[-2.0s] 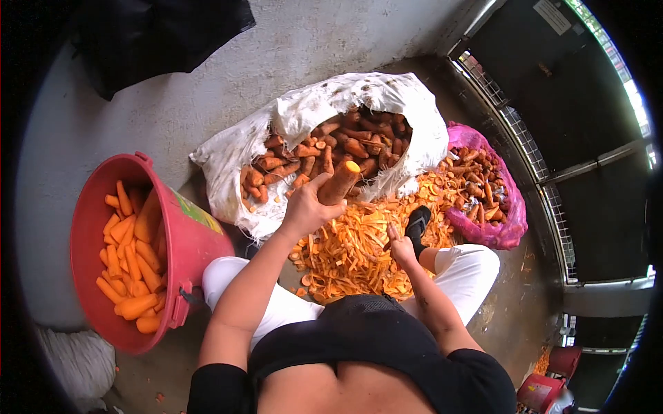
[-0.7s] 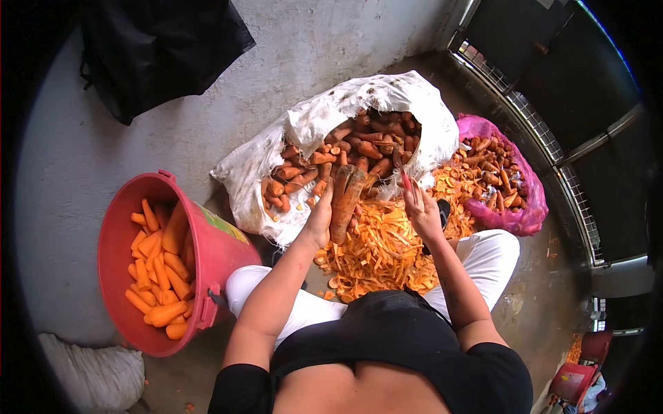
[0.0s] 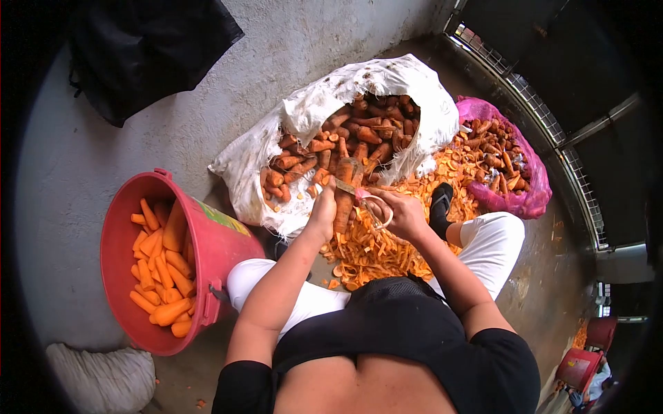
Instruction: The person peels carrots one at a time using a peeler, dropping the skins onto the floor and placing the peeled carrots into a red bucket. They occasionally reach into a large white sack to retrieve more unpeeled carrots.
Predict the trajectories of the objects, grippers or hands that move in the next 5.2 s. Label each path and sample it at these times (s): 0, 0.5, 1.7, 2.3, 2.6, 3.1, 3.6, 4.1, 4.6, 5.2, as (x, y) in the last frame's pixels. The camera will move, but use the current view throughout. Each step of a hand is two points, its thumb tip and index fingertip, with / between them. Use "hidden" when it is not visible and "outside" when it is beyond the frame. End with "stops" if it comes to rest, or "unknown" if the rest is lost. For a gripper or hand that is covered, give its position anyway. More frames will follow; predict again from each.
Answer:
large thick carrot: (346, 194) (347, 201) (368, 251) (347, 212) (346, 213) (366, 229) (357, 222) (355, 221) (349, 228) (355, 213)
red-handled knife: (355, 191) (366, 191) (414, 199) (366, 212) (358, 212) (396, 199) (372, 220) (366, 220) (376, 211) (394, 235)
metal Y-shaped peeler: (378, 211) (384, 209) (424, 206) (387, 229) (378, 228) (406, 207) (394, 235) (388, 235) (391, 225) (397, 203)
left hand: (330, 175)/(355, 187) (335, 181)/(355, 195) (367, 226)/(375, 246) (337, 193)/(358, 206) (332, 196)/(354, 208) (353, 210)/(370, 226) (345, 202)/(365, 219) (343, 205)/(363, 218) (344, 209)/(363, 226) (351, 209)/(347, 201)
right hand: (372, 205)/(372, 192) (378, 204)/(380, 192) (422, 202)/(424, 197) (381, 224)/(379, 214) (372, 226)/(373, 218) (403, 206)/(404, 202) (388, 234)/(387, 223) (382, 235)/(383, 225) (388, 224)/(389, 214) (389, 202)/(381, 205)

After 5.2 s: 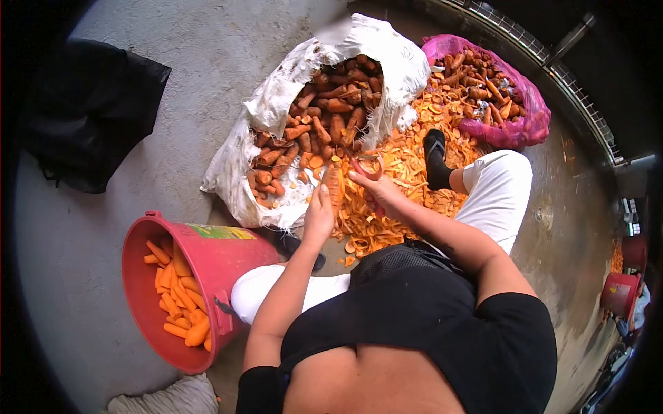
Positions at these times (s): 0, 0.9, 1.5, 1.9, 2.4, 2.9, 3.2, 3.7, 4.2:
large thick carrot: (331, 190) (323, 191) (324, 211) (311, 204) (317, 207) (339, 221) (306, 185) (305, 196) (309, 200)
red-handled knife: (373, 202) (341, 180) (319, 175) (332, 197) (338, 190) (360, 151) (387, 156) (320, 187) (350, 156)
metal Y-shaped peeler: (367, 168) (343, 175) (339, 188) (360, 203) (360, 198) (377, 157) (394, 152) (343, 189) (367, 164)
left hand: (324, 188)/(321, 181) (316, 189)/(320, 192) (312, 190)/(331, 202) (298, 186)/(320, 188) (305, 189)/(328, 196) (331, 204)/(351, 214) (304, 183)/(296, 179) (271, 182)/(315, 187) (275, 182)/(319, 190)
right hand: (354, 170)/(354, 175) (333, 196)/(340, 186) (333, 202)/(340, 177) (353, 206)/(353, 198) (354, 200)/(360, 192) (377, 158)/(379, 150) (387, 148)/(386, 158) (333, 194)/(334, 190) (355, 165)/(356, 162)

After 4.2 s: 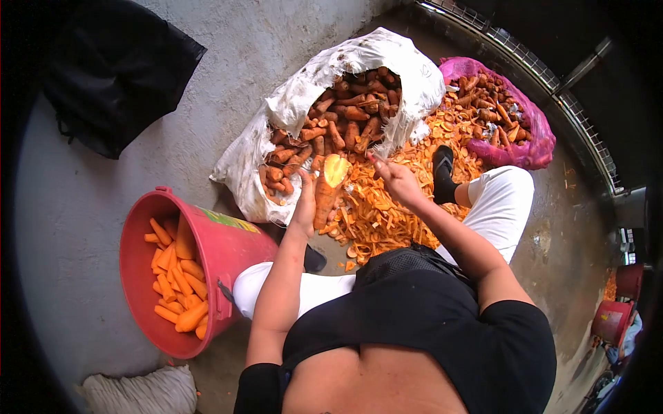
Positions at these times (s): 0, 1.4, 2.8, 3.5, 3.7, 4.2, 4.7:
large thick carrot: (328, 190) (332, 183) (329, 180) (321, 177) (320, 174) (331, 179) (337, 178)
red-handled knife: (370, 156) (375, 156) (376, 164) (390, 162) (397, 173) (400, 173) (402, 172)
metal Y-shaped peeler: (384, 166) (396, 162) (392, 170) (395, 161) (375, 172) (360, 145) (374, 143)
left hand: (299, 169)/(338, 183) (330, 177)/(341, 179) (319, 175)/(330, 172) (295, 165)/(326, 162) (283, 167)/(321, 157) (304, 168)/(333, 163) (326, 167)/(346, 172)
right hand: (374, 164)/(373, 164) (384, 159)/(371, 160) (386, 176)/(384, 171) (399, 164)/(408, 161) (365, 175)/(367, 185) (350, 151)/(349, 145) (382, 146)/(382, 134)

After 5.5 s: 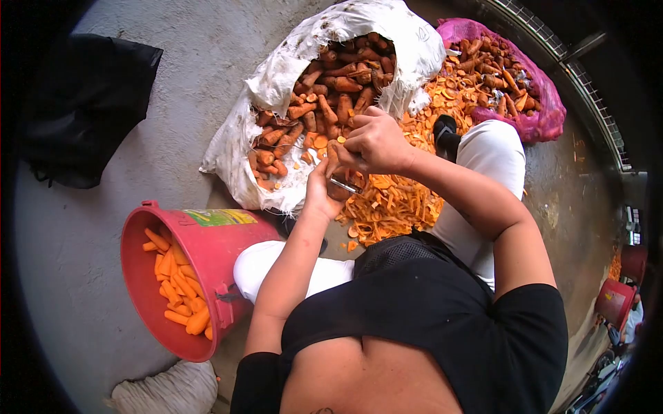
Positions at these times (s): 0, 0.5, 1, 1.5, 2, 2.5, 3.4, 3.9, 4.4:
metal Y-shaped peeler: (347, 178) (351, 184) (380, 108) (355, 177) (352, 131) (364, 147) (352, 137) (380, 92) (336, 171)
left hand: (326, 158)/(342, 153) (332, 155)/(349, 154) (338, 161)/(359, 165) (328, 153)/(349, 151) (334, 154)/(355, 160) (325, 152)/(344, 153) (314, 151)/(337, 148) (328, 158)/(356, 160) (316, 155)/(334, 151)
right hand: (342, 147)/(364, 153) (346, 153)/(366, 157) (388, 84)/(401, 100) (348, 145)/(361, 149) (352, 106)/(364, 116) (354, 111)/(365, 122) (349, 105)/(361, 119) (384, 71)/(398, 84) (331, 143)/(354, 147)

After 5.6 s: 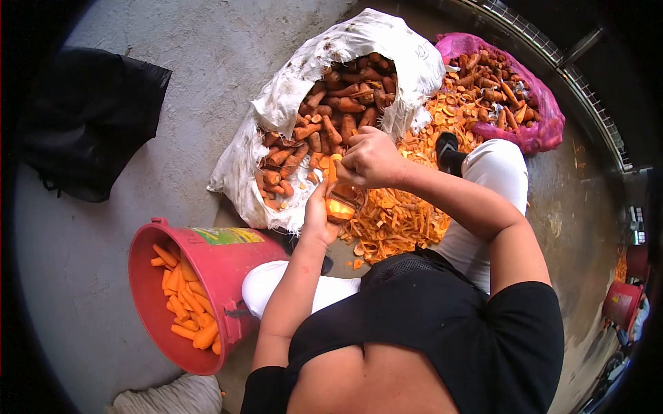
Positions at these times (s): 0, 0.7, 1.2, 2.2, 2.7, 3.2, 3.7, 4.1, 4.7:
large thick carrot: (340, 193) (343, 192) (347, 195) (341, 194) (347, 201) (339, 187) (354, 199) (334, 184) (339, 190)
metal Y-shaped peeler: (347, 194) (352, 185) (355, 178) (358, 201) (351, 181) (355, 154) (376, 124) (353, 177) (345, 201)
left hand: (324, 178)/(343, 175) (332, 177)/(348, 172) (332, 180)/(350, 177) (332, 179)/(349, 177) (333, 184)/(356, 184) (321, 175)/(348, 175) (340, 188)/(362, 191) (318, 172)/(339, 171) (322, 172)/(344, 173)
right hand: (345, 166)/(365, 168) (348, 156)/(369, 162) (356, 142)/(371, 148) (351, 170)/(371, 172) (350, 148)/(363, 157) (350, 130)/(359, 138) (378, 99)/(393, 109) (349, 144)/(358, 150) (339, 168)/(358, 171)

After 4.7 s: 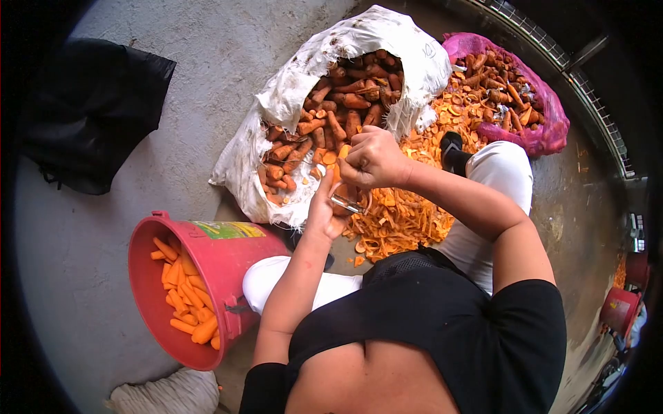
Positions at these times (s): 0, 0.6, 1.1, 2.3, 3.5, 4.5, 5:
metal Y-shaped peeler: (350, 198) (372, 112) (344, 195) (346, 187) (347, 178) (361, 130) (350, 196)
right hand: (345, 164)/(364, 168) (378, 92)/(388, 108) (341, 163)/(360, 168) (340, 155)/(359, 159) (342, 143)/(356, 148) (366, 101)/(371, 116) (343, 167)/(361, 169)

